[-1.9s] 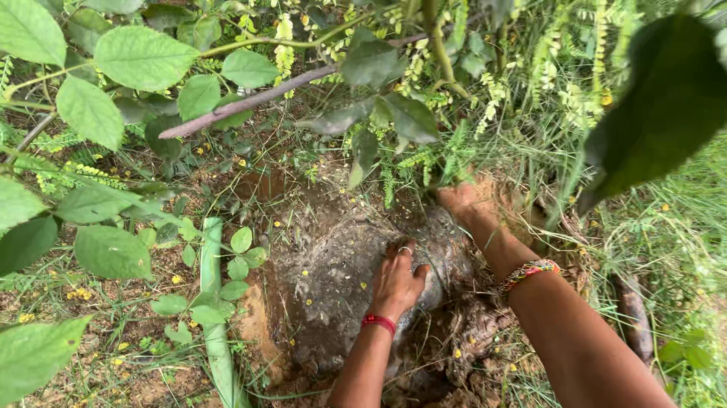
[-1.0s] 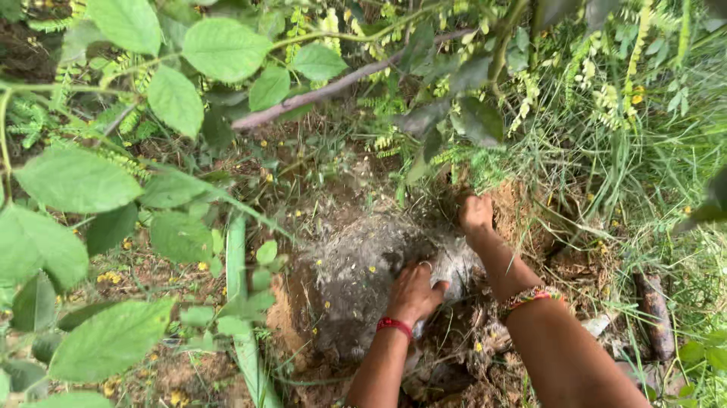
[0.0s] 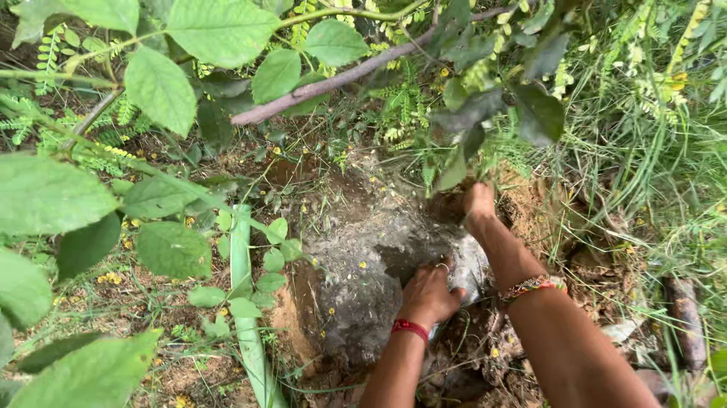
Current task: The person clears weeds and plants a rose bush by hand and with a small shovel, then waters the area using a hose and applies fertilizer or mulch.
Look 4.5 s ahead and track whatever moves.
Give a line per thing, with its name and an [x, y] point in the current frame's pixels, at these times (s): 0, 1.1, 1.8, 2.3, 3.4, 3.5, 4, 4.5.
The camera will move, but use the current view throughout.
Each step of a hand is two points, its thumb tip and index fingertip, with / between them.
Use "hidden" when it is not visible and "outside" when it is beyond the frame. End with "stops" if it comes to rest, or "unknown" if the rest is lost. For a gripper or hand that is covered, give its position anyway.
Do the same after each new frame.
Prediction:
bunch of grass and leafy weeds: [475, 176] [476, 214] [451, 239] [282, 282] [390, 264] [388, 264] [358, 270] [346, 287]
left hand: [464, 294]/[445, 267] [462, 296]/[445, 289] [438, 266]/[429, 267] [283, 306]/[295, 308] [400, 277]/[416, 289] [398, 278]/[414, 289] [365, 281]/[382, 292] [350, 288]/[352, 324]
right hand: [464, 198]/[464, 201] [465, 225]/[475, 236] [442, 284]/[451, 286] [475, 271]/[468, 255] [533, 210]/[521, 218] [539, 221]/[527, 232] [452, 378]/[451, 407] [368, 345]/[360, 342]

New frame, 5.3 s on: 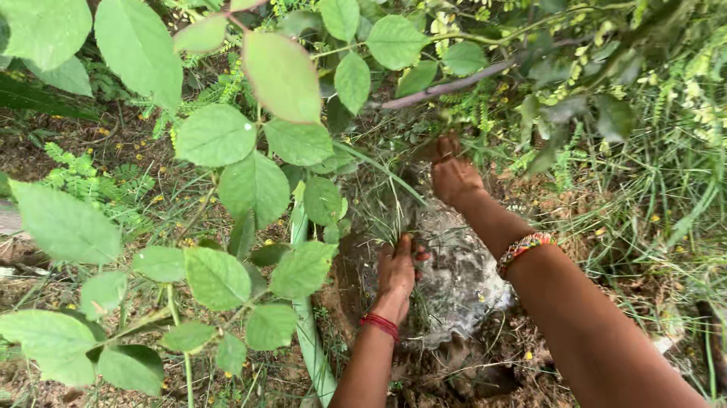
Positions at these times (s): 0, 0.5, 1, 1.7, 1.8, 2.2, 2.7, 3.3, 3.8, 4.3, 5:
bunch of grass and leafy weeds: [395, 224] [395, 222] [388, 226] [445, 263] [459, 281] [482, 299] [466, 260] [622, 285] outside outside hidden
left hand: [407, 234]/[416, 244] [408, 234]/[417, 245] [405, 235]/[407, 248] [427, 272]/[431, 283] [440, 288]/[445, 300] [432, 282]/[444, 311] [463, 307]/[432, 333] [683, 347]/[706, 351] outside [672, 346]/[638, 306] [396, 284]/[373, 253]
right hand: [448, 174]/[432, 147] [436, 167]/[448, 172] [420, 174]/[436, 172] [464, 302]/[468, 300] [484, 337]/[490, 341] [498, 404]/[488, 374] [474, 348]/[469, 326] [687, 380]/[672, 348] outside outside [486, 257]/[478, 231]

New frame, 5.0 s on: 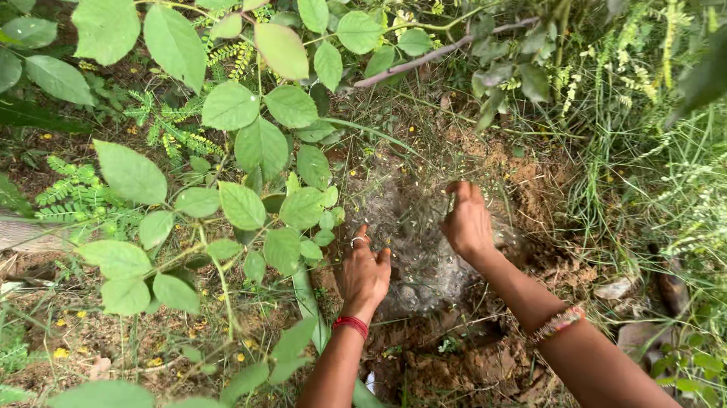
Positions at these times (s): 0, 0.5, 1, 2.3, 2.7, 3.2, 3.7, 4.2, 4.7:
small tuft of grass: hidden [413, 146] [417, 166] [428, 277] [484, 261] [530, 233] outside hidden hidden
left hand: [386, 250]/[362, 227] [392, 235]/[375, 218] [407, 223]/[392, 207] [438, 261]/[439, 264] [451, 285]/[462, 272] [504, 250]/[507, 224] [478, 256]/[467, 235] [496, 231]/[484, 206] [495, 179]/[495, 157]
right hand: [462, 218]/[452, 198] [427, 155]/[419, 127] [426, 155]/[432, 150] [444, 315]/[441, 342] [502, 284]/[507, 240] [547, 254]/[534, 264] [702, 246]/outside [515, 234]/[513, 211] [527, 166]/[519, 145]

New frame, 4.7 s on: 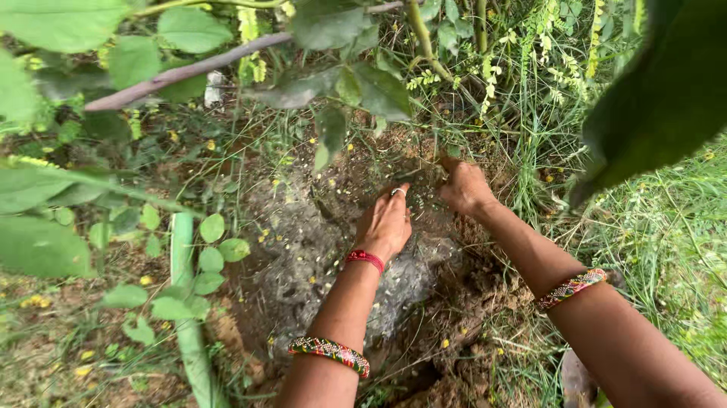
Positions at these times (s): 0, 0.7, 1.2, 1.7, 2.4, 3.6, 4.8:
left hand: [403, 210]/[403, 182] [411, 191]/[417, 157] [438, 223]/[436, 216] [436, 265]/[449, 254] [409, 234]/[413, 213] [393, 193]/[399, 184] [365, 321]/[359, 330]
right hand: [445, 186]/[437, 160] [438, 171]/[449, 160] [467, 196]/[480, 196] [464, 264]/[463, 236] [451, 217]/[446, 207] [410, 212]/[429, 208] [398, 361]/[425, 333]

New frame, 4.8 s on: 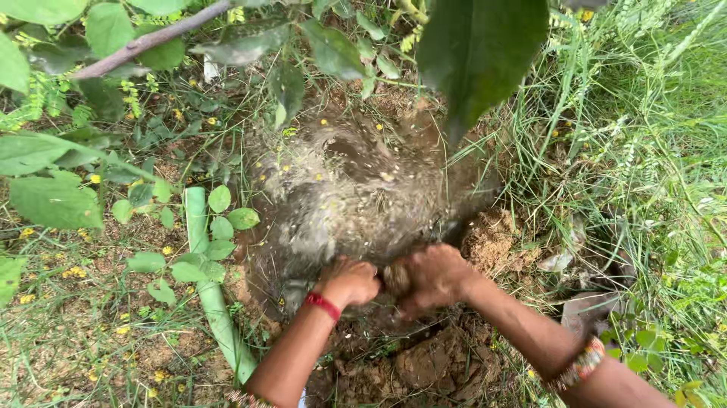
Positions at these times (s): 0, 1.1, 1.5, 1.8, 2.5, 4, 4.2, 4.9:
left hand: [366, 285]/[361, 295] [349, 208]/[350, 201] [349, 215]/[350, 210] [351, 224]/[348, 227] [310, 273]/[307, 268] [405, 209]/[402, 202] [409, 211]/[407, 208] [425, 265]/[418, 280]
right hand: [394, 316]/[422, 292] [366, 221]/[373, 203] [368, 226]/[384, 223] [357, 253]/[382, 239] [306, 316]/[327, 293] [427, 209]/[440, 201] [428, 209]/[446, 208] [442, 256]/[443, 247]

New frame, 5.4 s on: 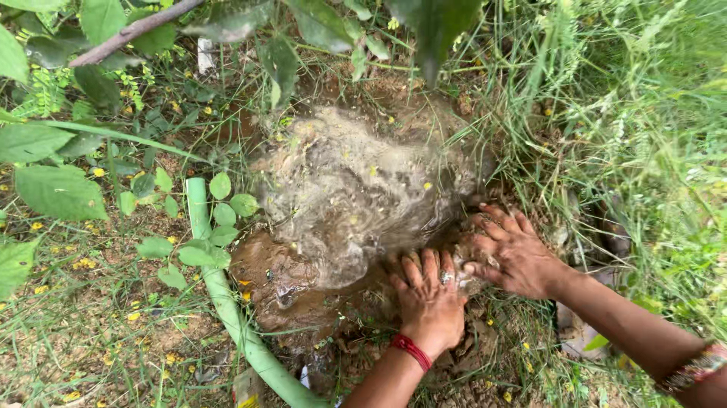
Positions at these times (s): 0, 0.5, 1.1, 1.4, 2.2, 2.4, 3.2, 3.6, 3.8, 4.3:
left hand: [465, 295]/[443, 250] [456, 201]/[443, 195] [460, 163]/[443, 141] [449, 176]/[431, 153] [444, 155]/[430, 154] [439, 150]/[420, 161] [436, 148]/[417, 166] [435, 149]/[418, 165] [435, 144]/[416, 159] [433, 147]/[420, 148]
right hand: [472, 270]/[463, 237] [470, 168]/[470, 162] [468, 128]/[473, 118] [465, 117]/[471, 108] [488, 199]/[498, 190] [469, 161]/[465, 138] [461, 128]/[470, 111] [459, 153]/[473, 141] [459, 170]/[477, 160] [422, 221]/[428, 209]

